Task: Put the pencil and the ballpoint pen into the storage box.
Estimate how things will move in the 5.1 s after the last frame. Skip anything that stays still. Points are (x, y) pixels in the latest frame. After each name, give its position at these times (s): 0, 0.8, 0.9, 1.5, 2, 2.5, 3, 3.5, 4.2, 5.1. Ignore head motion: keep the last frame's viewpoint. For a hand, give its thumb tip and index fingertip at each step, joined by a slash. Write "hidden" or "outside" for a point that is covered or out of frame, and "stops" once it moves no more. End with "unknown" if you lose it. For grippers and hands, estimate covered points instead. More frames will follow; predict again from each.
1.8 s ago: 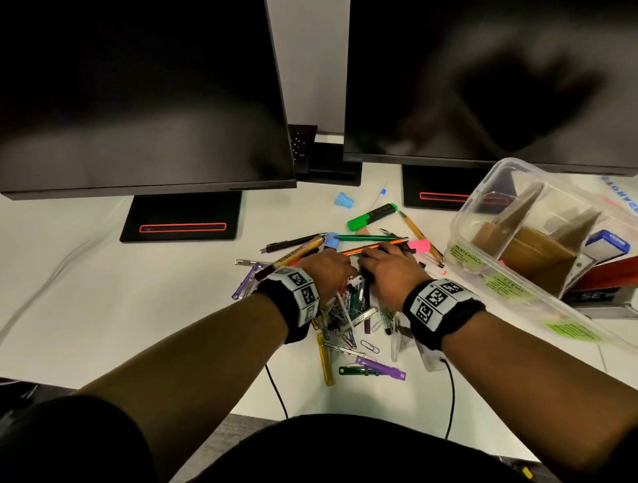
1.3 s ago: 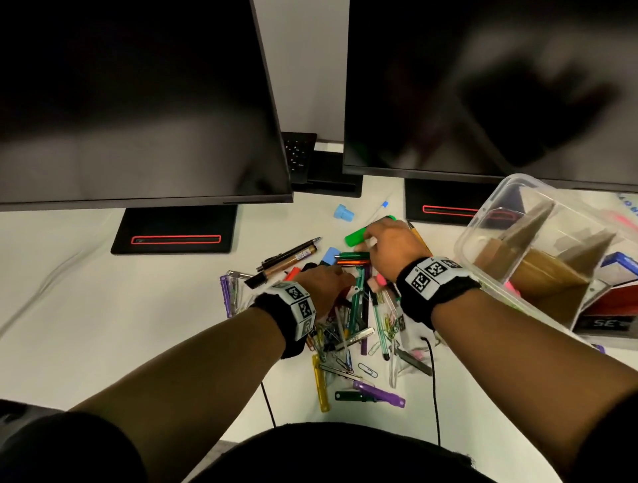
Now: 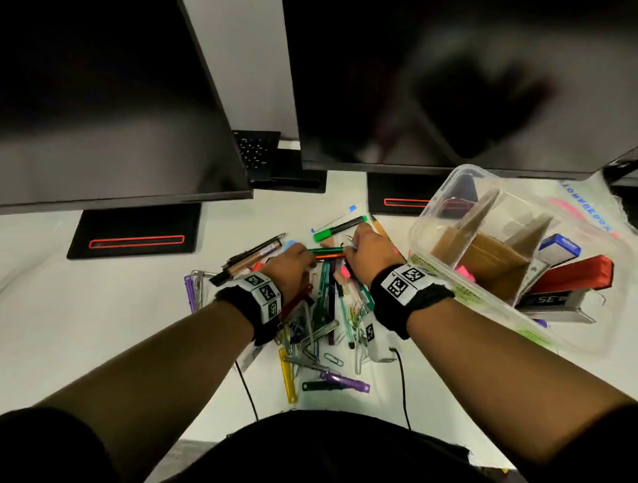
clear plastic storage box: (516, 259) (516, 259) (516, 259) (516, 259) (516, 259) (516, 259) (517, 252) (542, 273) (538, 263) (537, 262)
small light blue eraser: hidden hidden hidden (559, 278) (483, 279) stops
left hand: (306, 272)/(313, 261) (214, 312)/(232, 299) (219, 304)/(238, 293) (437, 259)/(456, 251) (422, 251)/(446, 248) (286, 303)/(305, 294) (275, 321)/(298, 304) (337, 273)/(342, 257) (349, 287)/(347, 278) (305, 294)/(309, 282)
right hand: (350, 243)/(356, 236) (319, 239)/(332, 239) (324, 230)/(334, 235) (522, 264)/(522, 266) (508, 277)/(508, 250) (402, 334)/(387, 299) (397, 276)/(399, 268) (422, 308)/(417, 297) (410, 291)/(395, 263) (502, 253)/(508, 245)

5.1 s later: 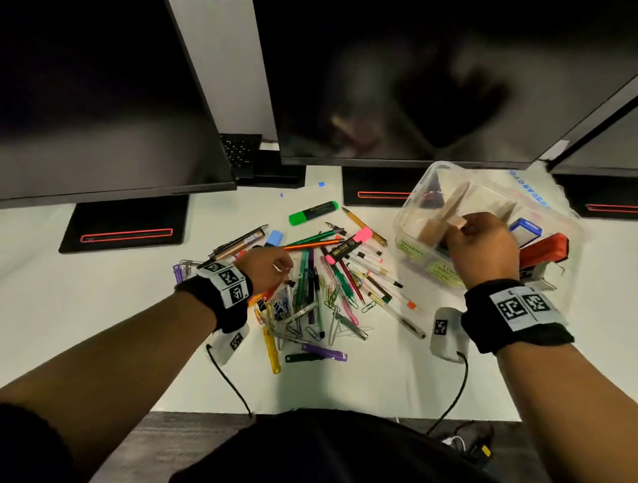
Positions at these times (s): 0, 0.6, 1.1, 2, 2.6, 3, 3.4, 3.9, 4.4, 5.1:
pink highlighter: (349, 245) (349, 245) (349, 245) (344, 236) (342, 245) (345, 242) (343, 233) (421, 159) hidden hidden
blue highlighter: (272, 242) (272, 242) (272, 242) (272, 242) (278, 254) (283, 245) (300, 228) (323, 205) (390, 199) (429, 229)
brown marker with black cap: (237, 246) (237, 246) (237, 246) (237, 246) (273, 233) (283, 237) (280, 234) (320, 189) (391, 176) (427, 217)
marker with red-orange cap: (240, 262) (240, 262) (240, 262) (240, 262) (255, 247) (264, 238) (272, 231) (327, 201) (389, 168) (422, 209)
bunch of white pens: (374, 267) (374, 267) (374, 267) (344, 225) (337, 228) (346, 229) (346, 219) (409, 177) (440, 199) hidden
left hand: (286, 274)/(290, 265) (237, 286)/(239, 275) (240, 303)/(235, 283) (252, 292)/(241, 268) (268, 250)/(260, 245) (275, 256)/(266, 250) (272, 247)/(265, 251) (320, 210)/(313, 218) (396, 196)/(390, 195) (421, 212)/(424, 194)
right hand: (452, 225)/(458, 220) (395, 319)/(405, 300) (362, 311)/(369, 308) (362, 245)/(362, 242) (352, 248)/(357, 239) (349, 249)/(359, 242) (343, 250)/(351, 243) (391, 181)/(391, 183) (424, 189)/(428, 198) (452, 249)/(441, 250)

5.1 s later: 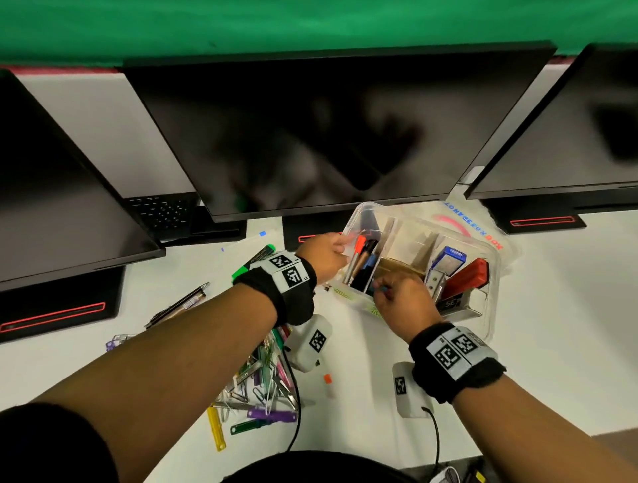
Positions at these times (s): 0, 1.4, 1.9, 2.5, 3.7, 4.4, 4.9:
green highlighter: (254, 262) (254, 262) (254, 262) (254, 262) (286, 260) (358, 252) (342, 253)
white pen with blue ends: (244, 241) (244, 241) (244, 241) (240, 246) (287, 235) (369, 261) hidden
black ballpoint pen: (176, 305) (196, 295) (205, 285) hidden hidden (322, 281) hidden
orange pencil: (253, 296) (253, 296) (253, 296) (253, 296) (232, 271) (335, 244) (363, 249)
dark green pen: (252, 286) (252, 286) (252, 286) (252, 286) (242, 271) (348, 230) (371, 239)
left hand: (347, 257)/(350, 238) (184, 309)/(185, 299) (189, 295)/(193, 288) (231, 290)/(232, 283) (226, 292)/(217, 298) (348, 254)/(344, 262) (375, 254)/(363, 249)
right hand: (380, 290)/(371, 291) (294, 277)/(294, 268) (245, 255)/(239, 235) (262, 247)/(252, 239) (272, 249)/(286, 250) (377, 239)/(377, 241) (379, 311)/(373, 304)

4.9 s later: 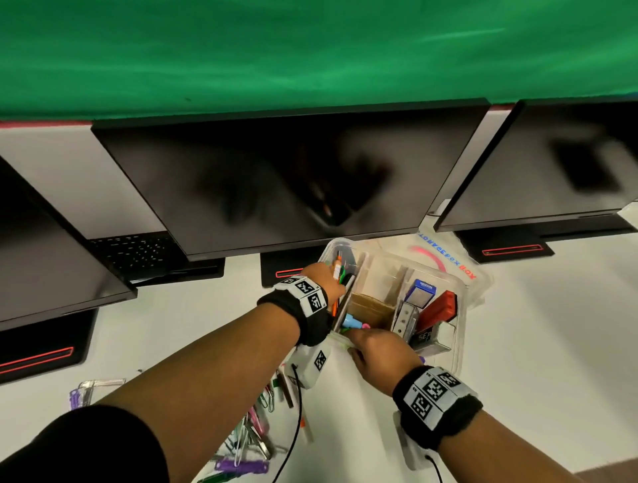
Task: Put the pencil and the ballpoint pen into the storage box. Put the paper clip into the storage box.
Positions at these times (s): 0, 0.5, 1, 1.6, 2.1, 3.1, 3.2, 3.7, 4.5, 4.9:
clear plastic storage box: (394, 302) (363, 298) (358, 302) stops
green highlighter: (315, 289) (301, 289) stops
bunch of red, green and white pens: (253, 364) (253, 364) (253, 364) (253, 364) (253, 364) (253, 364) (253, 364) (245, 359) (243, 335) (222, 319)
teal and white pens: hidden hidden (219, 374) (219, 374) (219, 374) (219, 374) (219, 374) (215, 358) (206, 340) (184, 326)
left hand: (345, 290)/(334, 285) (279, 293)/(287, 279) (196, 368)/(207, 360) (104, 407)/(92, 391) (122, 399)/(111, 387) (96, 437)/(80, 446) (115, 421)/(99, 425) (208, 363)/(201, 366) (201, 355)/(196, 354) (178, 322)/(179, 330)
right hand: (348, 349)/(344, 341) (323, 342)/(316, 338) (281, 389)/(280, 374) (267, 374)/(275, 361) (273, 372)/(278, 353) (269, 368)/(278, 366) (266, 360)/(274, 358) (242, 374)/(258, 362) (235, 360)/(247, 360) (213, 334)/(212, 348)

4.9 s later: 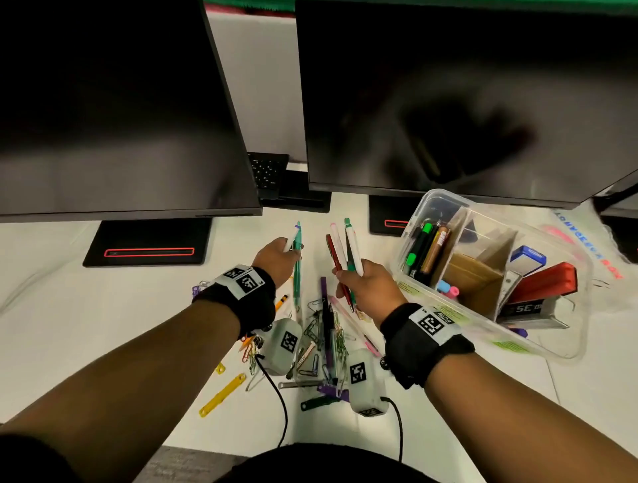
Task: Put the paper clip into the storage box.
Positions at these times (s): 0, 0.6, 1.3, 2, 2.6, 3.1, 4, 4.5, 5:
bunch of red, green and white pens: (345, 257) (427, 243) (429, 244) (429, 244) (429, 244) (429, 244) (429, 244) hidden hidden
teal and white pens: (296, 254) (407, 236) (421, 243) stops
purple and pink pens: (326, 314) (326, 314) (326, 314) (326, 309) (349, 281) (365, 298) (343, 306) (392, 240) (393, 243)
orange pencil and white pen: hidden hidden (288, 301) (286, 280) (267, 304) (283, 306) (271, 296) (306, 309) (342, 285)
red paper fastener: hidden hidden hidden hidden (273, 309) (277, 314) (229, 284) stops
left hand: (298, 249)/(297, 256) (418, 223)/(425, 224) (285, 305)/(275, 313) (286, 301)/(280, 300) (267, 307)/(258, 308) (275, 320)/(269, 306) (263, 307)/(261, 307) (319, 307)/(319, 315) (351, 274)/(364, 282)
right hand: (339, 270)/(339, 283) (426, 231)/(424, 236) (338, 299)/(340, 301) (326, 314)/(336, 312) (346, 290)/(349, 291) (369, 315)/(376, 320) (345, 324)/(355, 324) (371, 232)/(373, 241) (366, 238)/(369, 248)

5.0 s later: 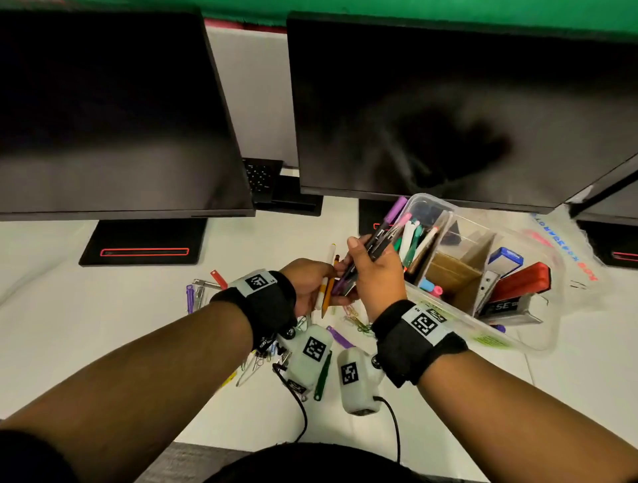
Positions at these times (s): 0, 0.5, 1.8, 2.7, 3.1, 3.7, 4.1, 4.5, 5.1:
purple and pink pens: (377, 242) (423, 238) (424, 235) (424, 235) (424, 235) (424, 235) (424, 235) (424, 235) hidden
orange pencil and white pen: (329, 282) (402, 241) (417, 253) stops
purple paper fastener: (340, 338) hidden (352, 349) hidden hidden (271, 317) (283, 302) (295, 284) (317, 254)
dark green paper fastener: (323, 375) (323, 375) (323, 375) (323, 375) (323, 375) (314, 366) (321, 319) (321, 314) (381, 262)
left hand: (337, 271)/(349, 278) (405, 242)/(414, 240) (343, 343)/(352, 330) (301, 300)/(288, 291) (300, 302)/(297, 302) (271, 318)/(270, 317) (294, 339)/(272, 331) (286, 342)/(279, 334) (332, 267)/(330, 263)
right hand: (351, 236)/(353, 245) (409, 233)/(404, 238) (413, 332)/(410, 327) (367, 393)/(356, 362) (350, 376)/(347, 366) (320, 364)/(313, 349) (308, 317)/(318, 320) (312, 312)/(322, 318) (361, 255)/(359, 247)

